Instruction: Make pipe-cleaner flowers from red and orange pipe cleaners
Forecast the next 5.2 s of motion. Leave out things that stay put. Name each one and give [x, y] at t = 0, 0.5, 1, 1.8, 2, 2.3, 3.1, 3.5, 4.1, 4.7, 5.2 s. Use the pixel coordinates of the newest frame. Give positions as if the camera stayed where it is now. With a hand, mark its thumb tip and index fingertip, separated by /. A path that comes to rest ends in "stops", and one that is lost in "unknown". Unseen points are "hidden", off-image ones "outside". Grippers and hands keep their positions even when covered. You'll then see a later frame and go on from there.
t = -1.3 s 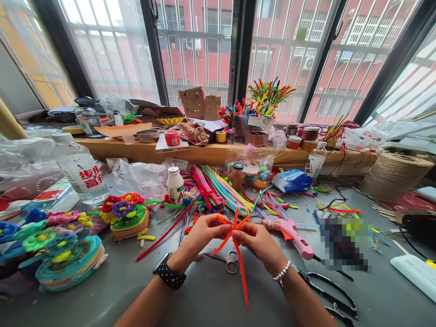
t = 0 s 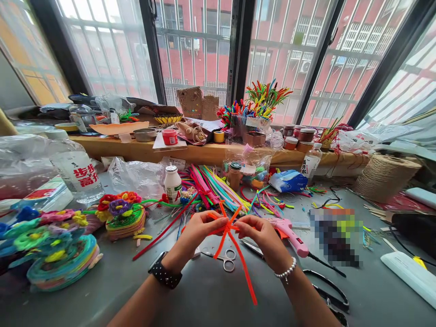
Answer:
left hand: [229, 219]/[227, 225] [232, 221]/[227, 215] [231, 222]/[222, 218] [230, 220]/[223, 214] [230, 219]/[223, 214] [230, 219]/[222, 213] [230, 222]/[225, 213] [230, 222]/[225, 212] [229, 222]/[227, 214] [233, 224]/[222, 217] [232, 221]/[220, 215]
right hand: [237, 225]/[234, 228] [244, 219]/[242, 214] [239, 221]/[240, 219] [239, 227]/[229, 223] [239, 231]/[228, 225] [238, 228]/[231, 222] [238, 223]/[236, 217] [235, 223]/[234, 228] [242, 224]/[235, 218] [238, 227]/[237, 230] [235, 224]/[235, 226]

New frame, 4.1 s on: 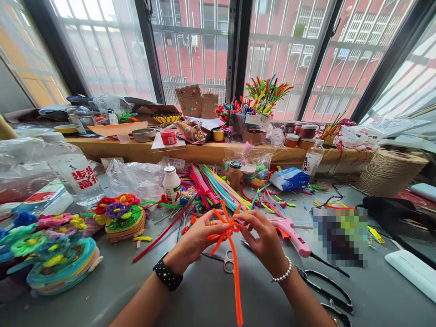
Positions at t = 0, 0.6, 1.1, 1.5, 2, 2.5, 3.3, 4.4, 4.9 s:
right hand: [242, 225]/[235, 219] [238, 228]/[237, 231] [235, 225]/[235, 228] [235, 224]/[236, 230] [234, 226]/[234, 233] [235, 221]/[233, 228] [237, 229]/[230, 224] [236, 226]/[234, 227] [240, 230]/[229, 226]

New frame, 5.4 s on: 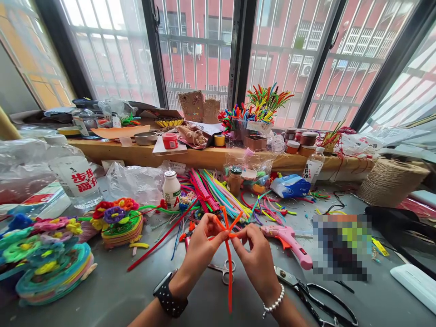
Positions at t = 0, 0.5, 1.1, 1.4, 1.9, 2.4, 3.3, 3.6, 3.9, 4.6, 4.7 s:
right hand: [234, 235]/[235, 241] [235, 234]/[232, 239] [235, 234]/[231, 233] [236, 235]/[230, 233] [234, 235]/[238, 246] [237, 235]/[232, 235] [238, 228]/[236, 236] [234, 231]/[233, 240] stops

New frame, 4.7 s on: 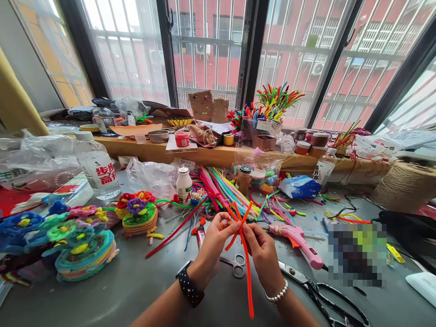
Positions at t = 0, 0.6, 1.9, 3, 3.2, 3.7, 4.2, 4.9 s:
orange pipe-cleaner flower: [241, 226] [247, 220] [255, 218] [248, 229] [249, 232] [242, 226] [245, 231] [237, 222]
left hand: [242, 221]/[231, 219] [234, 213]/[238, 214] [246, 231]/[249, 220] [250, 225]/[248, 233] [252, 230]/[249, 240] [245, 221]/[245, 232] [247, 228]/[248, 239] [237, 217]/[239, 220]
right hand: [245, 227]/[242, 237] [254, 222]/[251, 231] [262, 219]/[262, 219] [254, 222]/[254, 227] [256, 223]/[255, 225] [253, 225]/[252, 224] [255, 225]/[256, 225] [248, 230]/[249, 224]

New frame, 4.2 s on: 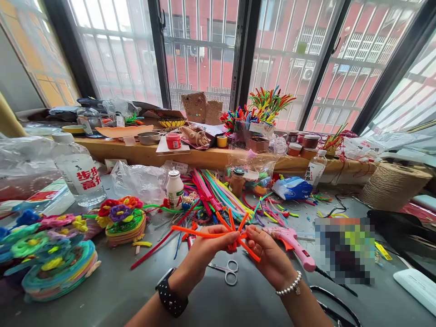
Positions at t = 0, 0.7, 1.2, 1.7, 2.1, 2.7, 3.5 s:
orange pipe-cleaner flower: [236, 236] [229, 228] [231, 233] [233, 231] [231, 230] [230, 232] [196, 201]
left hand: [239, 233]/[239, 245] [229, 222]/[230, 225] [234, 226]/[239, 232] [233, 225]/[238, 231] [231, 221]/[234, 231] [234, 225]/[237, 231] [199, 203]/[199, 201]
right hand: [247, 230]/[248, 229] [240, 235]/[241, 229] [245, 232]/[243, 231] [245, 236]/[239, 231] [243, 239]/[235, 229] [244, 242]/[231, 232] [242, 226]/[241, 229]

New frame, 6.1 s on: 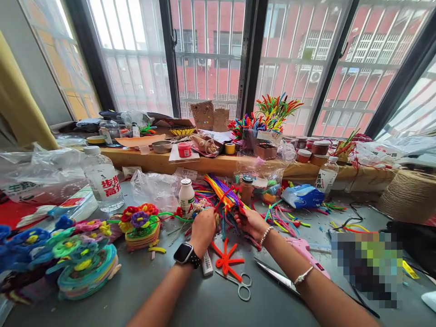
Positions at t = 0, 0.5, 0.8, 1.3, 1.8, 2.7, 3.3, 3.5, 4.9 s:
left hand: [216, 213]/[219, 212] [213, 200]/[211, 193] [226, 199]/[228, 202] [228, 207]/[226, 206] [228, 206]/[227, 207] [232, 206]/[232, 203] [233, 207]/[232, 203] [231, 205]/[230, 200] [215, 193]/[219, 191]
right hand: [238, 205]/[235, 203] [239, 210]/[237, 215] [240, 212]/[240, 219] [233, 207]/[234, 200] [233, 206]/[235, 206] [231, 202]/[231, 199] [227, 195]/[227, 193] [234, 194]/[236, 204] [262, 213]/[268, 228]

